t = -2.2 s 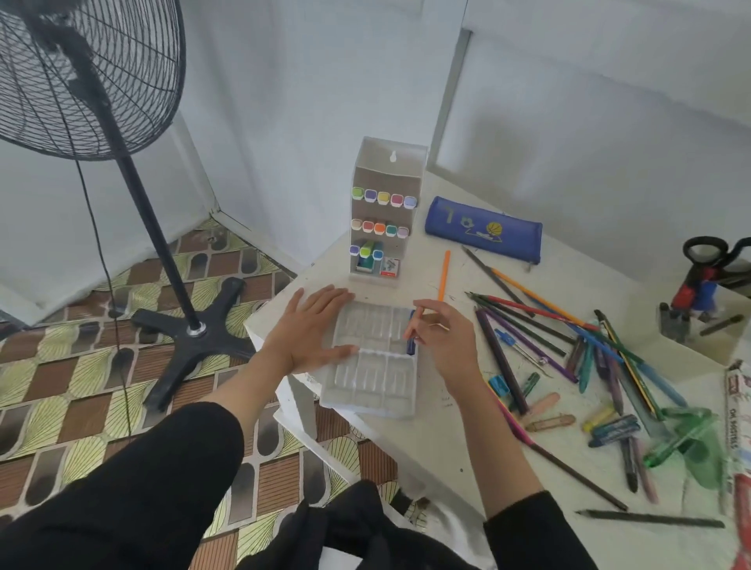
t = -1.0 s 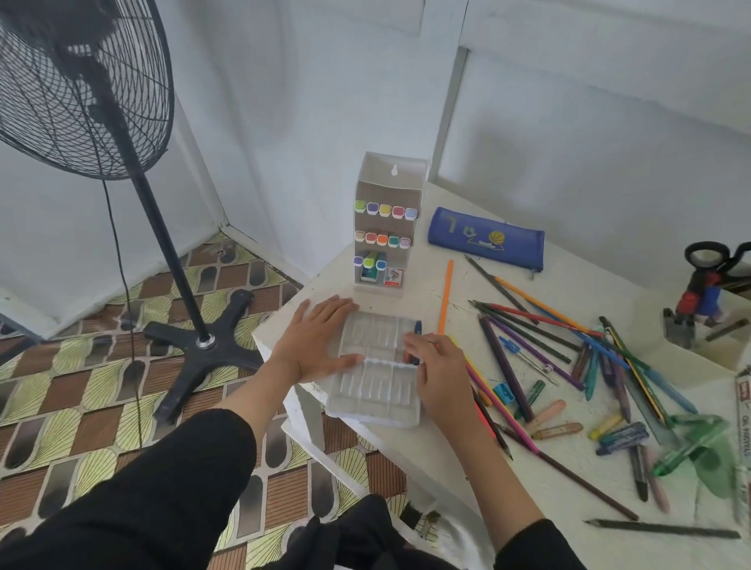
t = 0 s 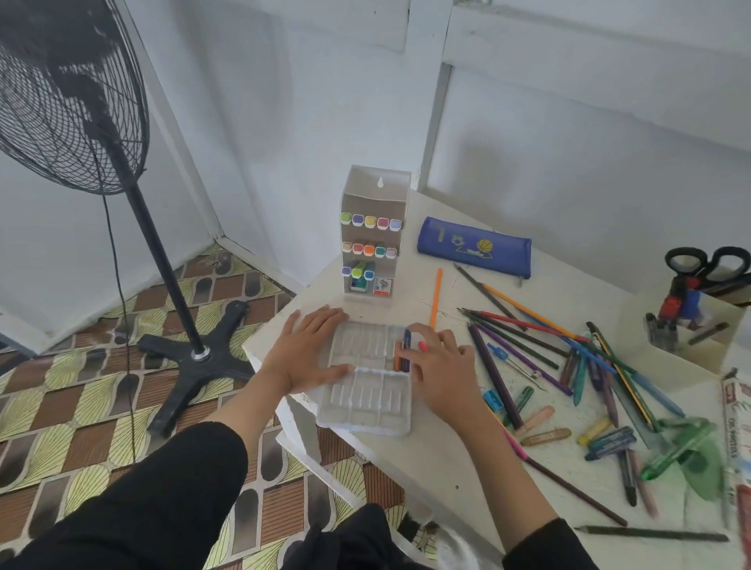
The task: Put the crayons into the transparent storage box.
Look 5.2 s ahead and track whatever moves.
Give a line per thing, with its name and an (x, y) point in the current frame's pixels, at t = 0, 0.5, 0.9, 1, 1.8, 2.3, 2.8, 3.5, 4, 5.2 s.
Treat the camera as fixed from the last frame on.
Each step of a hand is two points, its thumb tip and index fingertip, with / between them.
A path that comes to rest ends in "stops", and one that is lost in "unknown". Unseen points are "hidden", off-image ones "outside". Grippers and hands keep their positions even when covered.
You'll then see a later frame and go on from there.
tan crayon: (546, 437) (546, 437) (546, 437) (546, 437) (546, 437) (546, 437) (546, 437) (546, 436) (545, 419) (391, 345)
right hand: (416, 368)/(399, 352) (471, 402)/(454, 385) (468, 394)/(466, 390) (452, 370)/(451, 366) (399, 324)/(398, 327) (403, 347)/(408, 345) (523, 385)/(512, 380) (547, 446)/(540, 434) (540, 426)/(545, 419) (380, 347)/(388, 354)

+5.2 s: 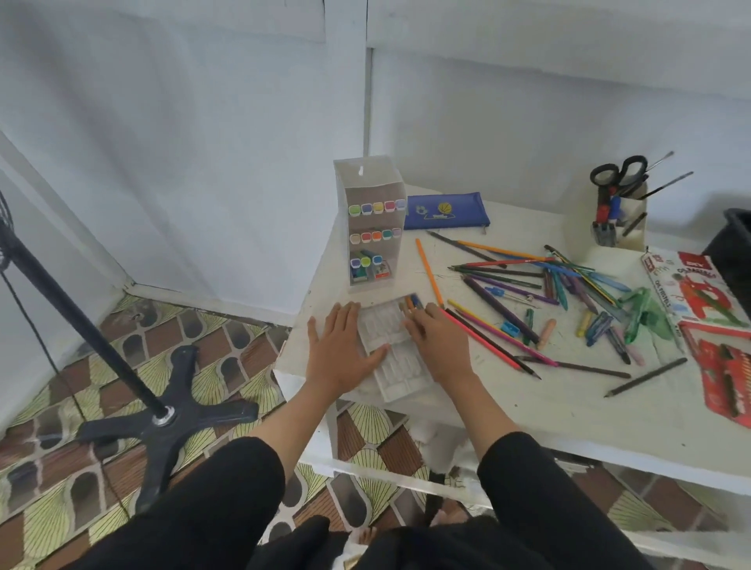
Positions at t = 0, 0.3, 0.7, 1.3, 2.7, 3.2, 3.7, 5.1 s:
peach crayon: (547, 333) (547, 333) (547, 333) (556, 336) (401, 315) (410, 315) (450, 315) (450, 315)
dark green crayon: (528, 322) (528, 322) (528, 322) (528, 322) (528, 322) (528, 322) (529, 319) (414, 320)
left hand: (388, 343)/(356, 301) (386, 343)/(356, 300) (386, 343)/(357, 299) (387, 343)/(358, 300) (388, 344)/(357, 299) (391, 344)/(357, 300) (399, 342)/(361, 302) (419, 352)/(375, 308)
right hand: (407, 321)/(414, 325) (410, 317)/(415, 329) (470, 298)/(459, 297) (583, 345)/(564, 329) (401, 343)/(405, 332) (404, 340)/(405, 309) (552, 323)/(526, 311) (427, 348)/(422, 344)

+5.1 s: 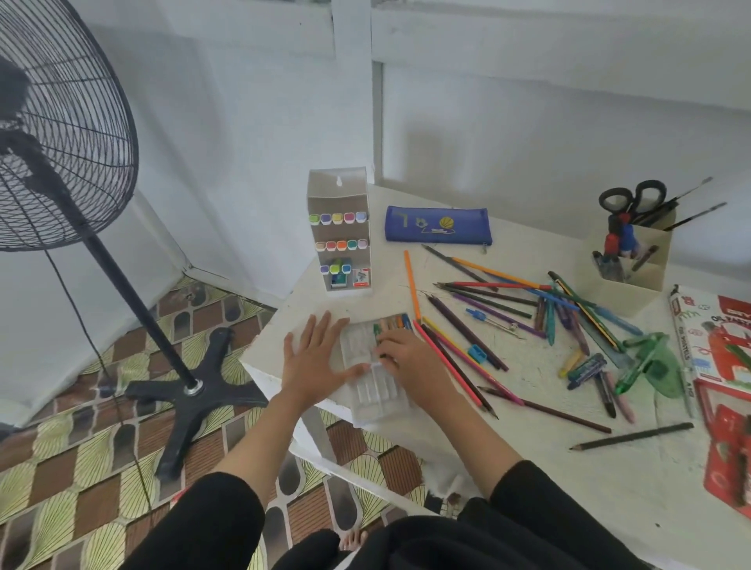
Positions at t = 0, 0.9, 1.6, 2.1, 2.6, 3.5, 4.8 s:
dark blue crayon: (589, 373) (589, 373) (603, 379) (601, 375) (440, 330) (385, 342) (386, 334)
pink crayon: (622, 403) (622, 403) (622, 403) (622, 403) (622, 403) (622, 403) (627, 385)
left hand: (368, 365)/(346, 316) (374, 361)/(348, 315) (379, 357)/(350, 314) (378, 355)/(349, 312) (378, 355)/(350, 313) (381, 361)/(356, 313) (379, 350)/(355, 309)
right hand: (384, 362)/(380, 358) (524, 354)/(512, 346) (584, 378)/(603, 361) (585, 369)/(595, 366) (451, 340)/(439, 339) (403, 358)/(388, 343) (608, 375)/(623, 376)

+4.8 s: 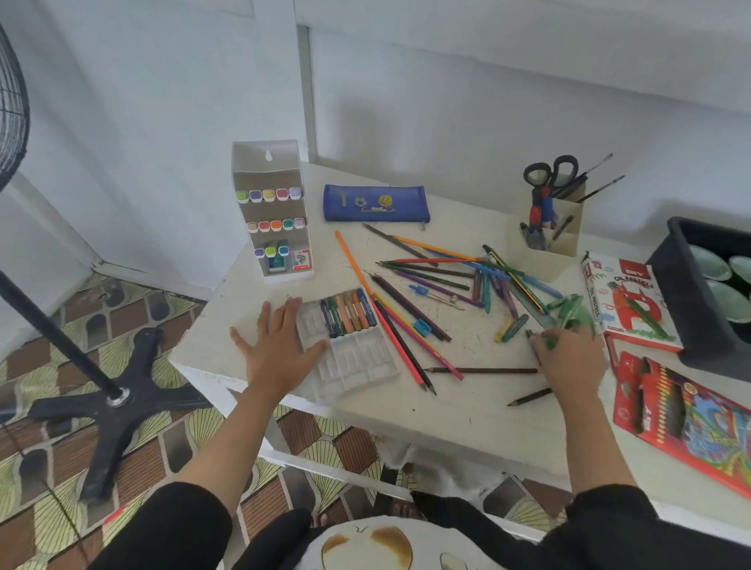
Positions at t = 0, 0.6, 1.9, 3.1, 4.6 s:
pink crayon: (552, 343) (537, 336) (326, 327) (325, 320) (325, 320)
black crayon: (536, 354) (536, 354) (536, 354) (532, 346) (318, 321)
right hand: (536, 336)/(548, 336) (519, 337)/(526, 332) (338, 335)/(324, 311) (514, 345)/(523, 341) (340, 340)/(319, 322)

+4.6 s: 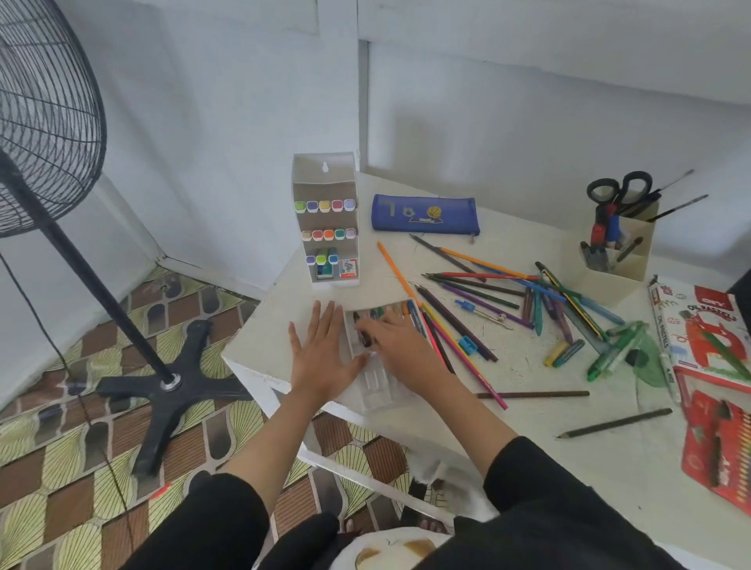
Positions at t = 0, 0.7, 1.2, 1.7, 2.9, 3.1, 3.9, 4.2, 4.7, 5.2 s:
grey-blue crayon: (568, 354) (568, 354) (568, 354) (577, 355) (354, 332) stops
yellow crayon: (555, 354) (555, 354) (555, 354) (555, 354) (555, 354) (555, 354) (555, 354) (556, 359) (505, 350) (364, 375)
left hand: (370, 349)/(337, 301) (366, 348)/(341, 302) (364, 344)/(339, 300) (364, 346)/(340, 302) (365, 348)/(343, 302) (365, 351)/(341, 303) (363, 348)/(341, 302) (360, 344)/(341, 302) (345, 341)/(340, 300) (357, 345)/(344, 303)
right hand: (382, 351)/(364, 331) (471, 335)/(453, 304) (560, 358)/(586, 332) (572, 359)/(591, 330) (362, 342)/(353, 335) (356, 340)/(348, 310) (575, 375)/(538, 352) (568, 379)/(549, 358) (497, 348)/(497, 339) (359, 362)/(363, 357)

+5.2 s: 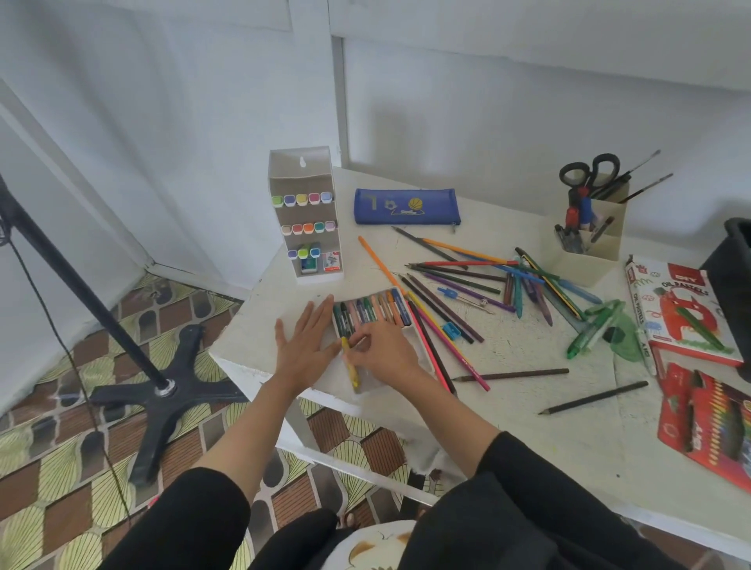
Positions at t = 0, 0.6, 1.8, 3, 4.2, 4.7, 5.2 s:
light green crayon: hidden hidden (613, 334) (600, 288) (361, 368) stops
right hand: (344, 352)/(348, 347) (345, 365)/(347, 346) (580, 309)/(612, 295) (575, 291)/(594, 271) (354, 361)/(358, 335) (463, 307)/(456, 299) (592, 299)/(599, 289)

